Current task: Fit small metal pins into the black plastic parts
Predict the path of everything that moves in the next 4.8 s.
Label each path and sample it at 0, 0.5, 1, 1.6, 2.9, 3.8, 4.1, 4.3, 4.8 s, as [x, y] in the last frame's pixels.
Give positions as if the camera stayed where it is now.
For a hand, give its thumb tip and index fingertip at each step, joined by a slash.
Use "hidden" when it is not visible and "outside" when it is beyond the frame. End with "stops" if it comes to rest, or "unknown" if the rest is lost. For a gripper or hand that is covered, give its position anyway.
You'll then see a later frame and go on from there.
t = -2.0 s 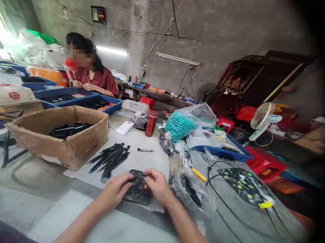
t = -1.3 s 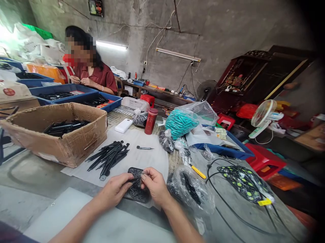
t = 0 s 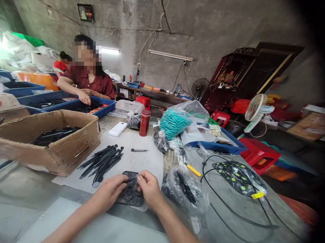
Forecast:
black plastic part: [131, 180] [142, 150] [142, 153] [136, 154] stops
black plastic part: hidden hidden hidden hidden [133, 174] [123, 170] [124, 171] [126, 172] [135, 177]
left hand: [125, 183]/[129, 182] [140, 153]/[141, 155] [139, 156]/[140, 155] [102, 163]/[102, 165] [131, 172]/[131, 171] [127, 174]/[128, 176] [128, 175]/[130, 178] [128, 176]/[130, 177] [133, 183]/[138, 183]
right hand: [138, 175]/[138, 181] [146, 170]/[144, 179] [145, 171]/[145, 179] [144, 174]/[143, 181] [144, 172]/[142, 172] [144, 183]/[142, 184] [143, 181]/[139, 181] [141, 178]/[136, 177] [141, 172]/[142, 175]

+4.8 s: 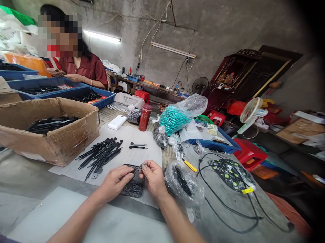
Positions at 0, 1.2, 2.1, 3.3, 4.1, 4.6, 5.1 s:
black plastic part: [135, 170] [134, 172] [135, 172] [140, 149] [135, 150] stops
black plastic part: hidden hidden hidden hidden [93, 174] [107, 177] [114, 170]
left hand: [133, 175]/[137, 176] [132, 176]/[135, 178] [132, 175]/[134, 178] [137, 151]/[139, 151] [89, 170]/[88, 175] [102, 178]/[105, 179] [117, 172]/[116, 174]
right hand: [142, 165]/[142, 168] [139, 168]/[139, 173] [141, 168]/[141, 172] [144, 166]/[143, 173] [146, 166]/[144, 173] [140, 173]/[136, 174] [136, 178]/[134, 178]

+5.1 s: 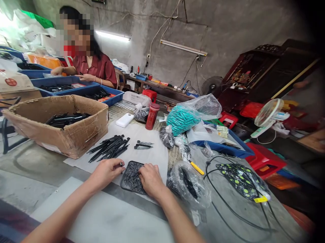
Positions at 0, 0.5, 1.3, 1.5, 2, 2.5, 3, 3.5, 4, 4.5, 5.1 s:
black plastic part: [121, 165] [132, 161] [138, 167] [139, 168] [139, 169] [138, 169] [139, 169] [141, 164] [147, 145] [147, 146] [141, 148]
left hand: [124, 167]/[123, 169] [133, 163]/[131, 167] [134, 169]/[136, 171] [134, 171]/[136, 172] [134, 171]/[137, 172] [133, 172]/[136, 172] [134, 172]/[136, 174] [136, 168]/[138, 169] [145, 142]/[145, 144] [144, 143]/[144, 144] [109, 160]/[106, 163]
right hand: [141, 174]/[140, 175] [143, 172]/[140, 173] [145, 169]/[143, 167] [145, 170]/[144, 167] [144, 170]/[144, 168] [144, 172]/[143, 168] [144, 169]/[143, 167] [146, 164]/[146, 169] [149, 162]/[148, 169] [148, 165]/[145, 170] [147, 167]/[145, 171]

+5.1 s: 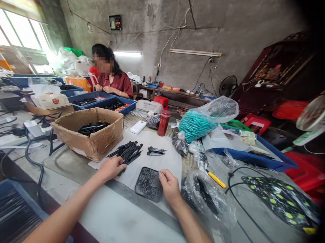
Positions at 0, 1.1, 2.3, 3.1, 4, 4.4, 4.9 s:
black plastic part: [122, 167] [143, 162] [150, 170] [152, 174] [152, 174] [153, 174] [158, 154]
left hand: [124, 164]/[122, 167] [144, 167]/[144, 165] [147, 176]/[148, 176] [148, 177]/[150, 180] [147, 176]/[150, 177] [148, 176]/[151, 177] [155, 156]/[156, 157]
right hand: [160, 173]/[158, 178] [155, 178]/[152, 177] [157, 172]/[155, 172] [159, 169]/[159, 173] [159, 169]/[159, 173] [159, 170]/[160, 175] [166, 166]/[163, 172]

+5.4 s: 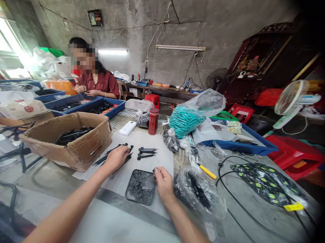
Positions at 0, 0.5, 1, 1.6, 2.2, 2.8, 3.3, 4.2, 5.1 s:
black plastic part: hidden [114, 166] [120, 167] [130, 169] [132, 174] [132, 176] [133, 176] [139, 177] [138, 181]
left hand: [128, 153]/[129, 154] [116, 167]/[114, 171] [124, 169]/[122, 173] [131, 174]/[130, 175] [132, 177]/[131, 179] [133, 179]/[132, 181] [133, 179]/[132, 182] [133, 179]/[138, 179] [133, 181]/[139, 182]
right hand: [156, 168]/[154, 175] [156, 170]/[154, 176] [148, 179]/[144, 179] [148, 181]/[147, 181] [150, 176]/[146, 177] [149, 180]/[149, 182] [150, 178]/[146, 179] [148, 178]/[148, 176] [146, 183]/[146, 179]

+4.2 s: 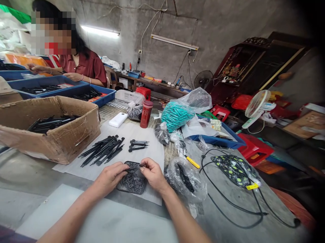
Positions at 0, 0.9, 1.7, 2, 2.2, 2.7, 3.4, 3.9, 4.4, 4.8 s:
black plastic part: [133, 167] [133, 171] [143, 145] [144, 145] [141, 146] [136, 149] stops
black plastic part: hidden hidden hidden hidden hidden [111, 153] [115, 153] [125, 155] [125, 156] [135, 164]
left hand: [125, 171]/[130, 170] [125, 172]/[131, 173] [139, 146]/[141, 147] [140, 145]/[141, 148] [135, 145]/[137, 146] [111, 153]/[110, 156] [117, 152]/[116, 152] [127, 160]/[123, 157] [127, 161]/[128, 161] [130, 167]/[134, 166]
right hand: [141, 169]/[140, 167] [139, 173]/[139, 170] [144, 163]/[143, 163] [145, 163]/[142, 163] [145, 164]/[143, 164] [144, 164]/[143, 165] [144, 165]/[141, 166] [142, 169]/[140, 170] [142, 167]/[139, 169] [144, 164]/[142, 162]

